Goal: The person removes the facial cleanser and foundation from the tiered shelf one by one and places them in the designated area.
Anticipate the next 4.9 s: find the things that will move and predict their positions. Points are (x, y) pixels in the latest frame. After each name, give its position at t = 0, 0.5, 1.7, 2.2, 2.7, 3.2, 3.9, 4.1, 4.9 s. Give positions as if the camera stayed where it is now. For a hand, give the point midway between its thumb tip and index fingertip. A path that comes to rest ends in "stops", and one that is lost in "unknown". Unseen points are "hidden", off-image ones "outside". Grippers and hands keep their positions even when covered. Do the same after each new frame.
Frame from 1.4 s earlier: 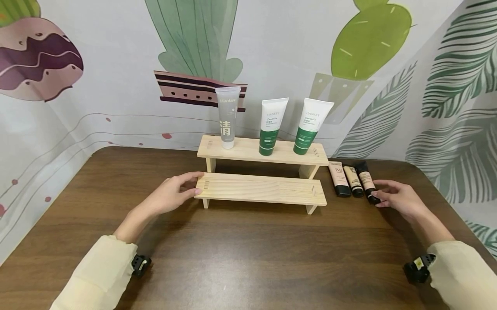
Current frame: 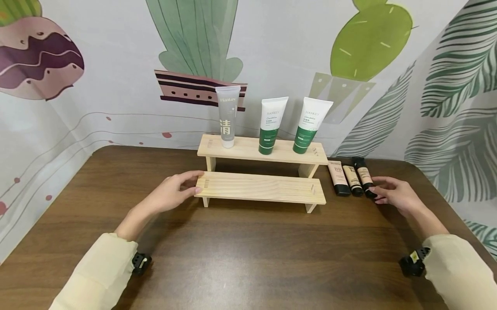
right hand: (373, 184) (371, 183) (381, 186) (375, 182) (344, 177) (318, 174) (278, 171) (266, 168) (240, 148)

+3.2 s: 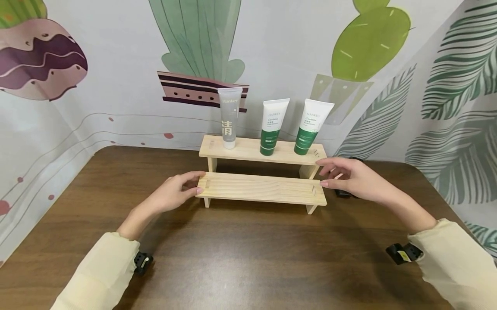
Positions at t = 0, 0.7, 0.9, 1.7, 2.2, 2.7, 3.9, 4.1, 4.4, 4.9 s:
gray cleanser tube with white cap: (229, 117) (229, 117) (229, 117) (229, 117) (229, 117) (229, 117) (230, 118) (230, 118) (231, 120) (234, 127)
right hand: (319, 175) (279, 172) (268, 169) (241, 149) (236, 142) (232, 138) (232, 136) (232, 137) (232, 138) (234, 144)

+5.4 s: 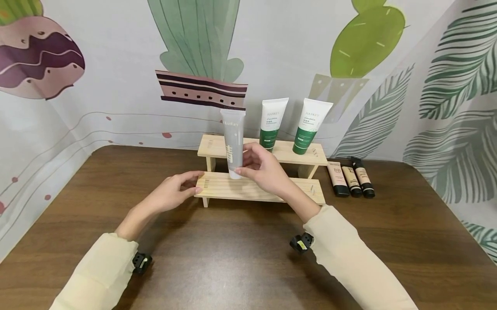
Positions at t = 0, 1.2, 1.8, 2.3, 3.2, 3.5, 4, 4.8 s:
gray cleanser tube with white cap: (234, 143) (299, 181) (328, 188) (347, 202) (355, 222) stops
right hand: (237, 161) (303, 200) (333, 206) (353, 219) (366, 237) (367, 239) (367, 233) (368, 231)

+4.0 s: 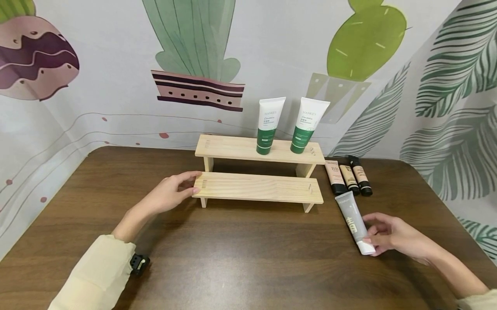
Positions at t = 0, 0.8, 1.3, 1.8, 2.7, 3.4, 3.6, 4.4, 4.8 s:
right hand: (365, 231) (366, 229) (365, 226) (359, 209) (311, 184) (285, 158) (279, 153) (268, 141) (269, 142)

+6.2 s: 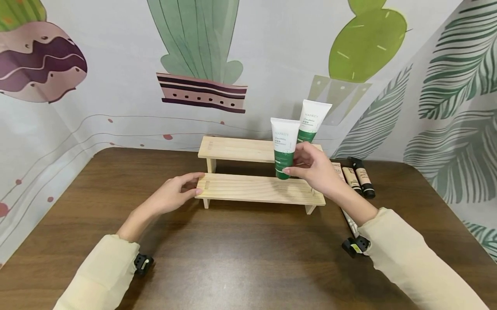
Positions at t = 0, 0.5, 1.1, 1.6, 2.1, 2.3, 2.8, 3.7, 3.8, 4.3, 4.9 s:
white and green cleanser tube: (284, 148) (306, 164) (345, 177) (376, 201) (381, 221) (381, 223) (380, 224) (380, 225) (380, 226) (376, 226) (375, 225)
right hand: (287, 162) (312, 177) (353, 188) (386, 211) (394, 230) (395, 231) (394, 229) (395, 227) (394, 228) (389, 227) (389, 225)

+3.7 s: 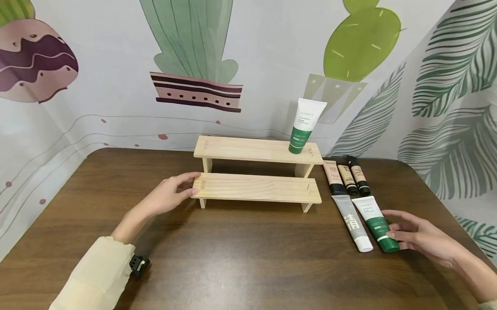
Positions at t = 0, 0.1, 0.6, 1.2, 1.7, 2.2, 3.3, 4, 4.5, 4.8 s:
white and green cleanser tube: (375, 222) (376, 223) (371, 223) (370, 222) (364, 216) stops
right hand: (390, 224) (389, 225) (384, 223) (384, 222) (388, 207) (370, 187) (320, 149) (305, 137) (306, 137) (311, 140)

